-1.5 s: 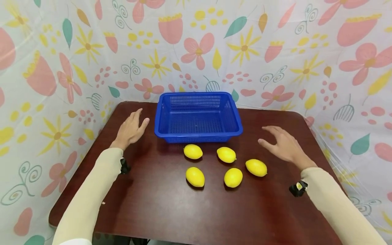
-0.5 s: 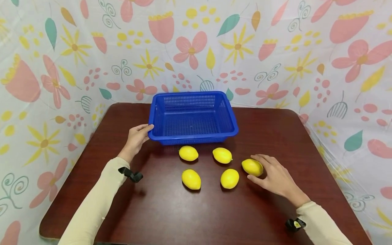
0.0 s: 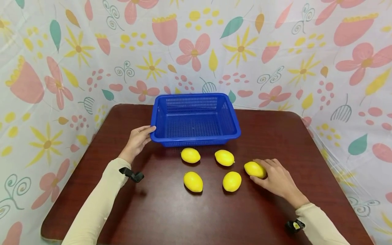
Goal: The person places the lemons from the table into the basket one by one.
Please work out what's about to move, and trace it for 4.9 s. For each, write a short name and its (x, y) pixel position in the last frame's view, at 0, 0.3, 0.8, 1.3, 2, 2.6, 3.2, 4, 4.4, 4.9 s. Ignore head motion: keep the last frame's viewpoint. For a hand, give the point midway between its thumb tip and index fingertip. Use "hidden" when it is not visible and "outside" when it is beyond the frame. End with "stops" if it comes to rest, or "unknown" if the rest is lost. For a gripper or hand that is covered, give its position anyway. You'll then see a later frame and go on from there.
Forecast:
yellow lemon: (255, 169) (257, 166) (256, 138) (231, 112) (211, 108) (206, 112) (206, 115) stops
right hand: (259, 168) (261, 166) (259, 138) (235, 113) (216, 108) (212, 112) (211, 114) (223, 111) (237, 140) (241, 167)

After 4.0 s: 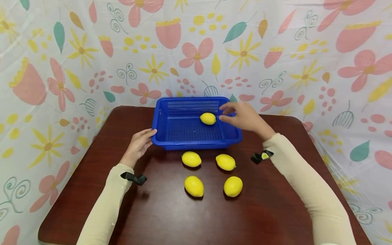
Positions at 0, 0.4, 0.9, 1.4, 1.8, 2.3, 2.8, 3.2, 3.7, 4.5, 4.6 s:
yellow lemon: (233, 186) (233, 186) (233, 186) (234, 187) (233, 186) (233, 186) (236, 172) (229, 142) (212, 119) (196, 112) (195, 112)
right hand: (225, 115) (239, 144) (243, 172) (240, 183) (238, 186) (238, 186) (241, 171) (234, 141) (217, 119) (200, 112) (200, 112)

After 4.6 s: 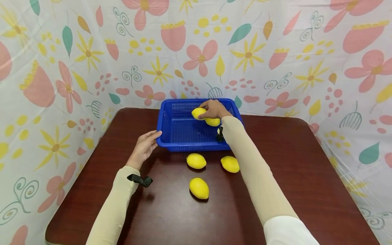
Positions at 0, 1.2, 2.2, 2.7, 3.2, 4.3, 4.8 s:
right hand: (204, 114) (200, 118) (225, 114) (242, 153) (239, 162) stops

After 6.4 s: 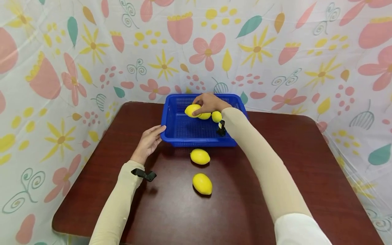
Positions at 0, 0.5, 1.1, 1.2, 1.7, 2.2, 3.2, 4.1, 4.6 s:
yellow lemon: (194, 110) (188, 111) (186, 115) (186, 115) (189, 115) stops
yellow lemon: (202, 184) (202, 184) (202, 184) (202, 184) (202, 184) (202, 184) (202, 184) (203, 183) (209, 179)
right hand: (199, 110) (194, 111) (192, 114) (192, 114) (194, 102) (211, 130) (208, 181) (206, 184) (212, 179)

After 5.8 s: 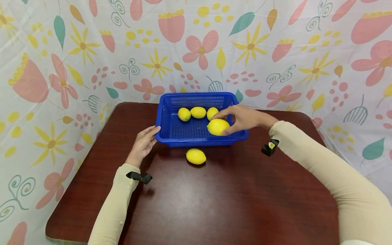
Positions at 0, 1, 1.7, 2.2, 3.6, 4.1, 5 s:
yellow lemon: (219, 127) (211, 118) (209, 126) (207, 124) stops
right hand: (222, 127) (216, 118) (214, 123) (212, 117) (203, 156) (200, 155) (202, 160)

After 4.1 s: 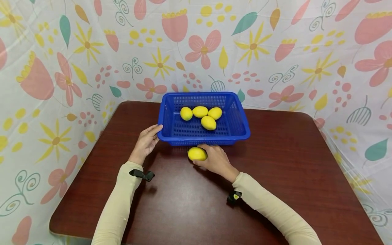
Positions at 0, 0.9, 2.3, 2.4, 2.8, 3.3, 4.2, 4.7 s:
yellow lemon: (197, 154) (200, 158) (204, 124) (202, 121) (200, 117) (194, 117) (193, 123) (193, 123)
right hand: (202, 154) (204, 158) (208, 123) (207, 121) (204, 116) (199, 117) (197, 123) (199, 118)

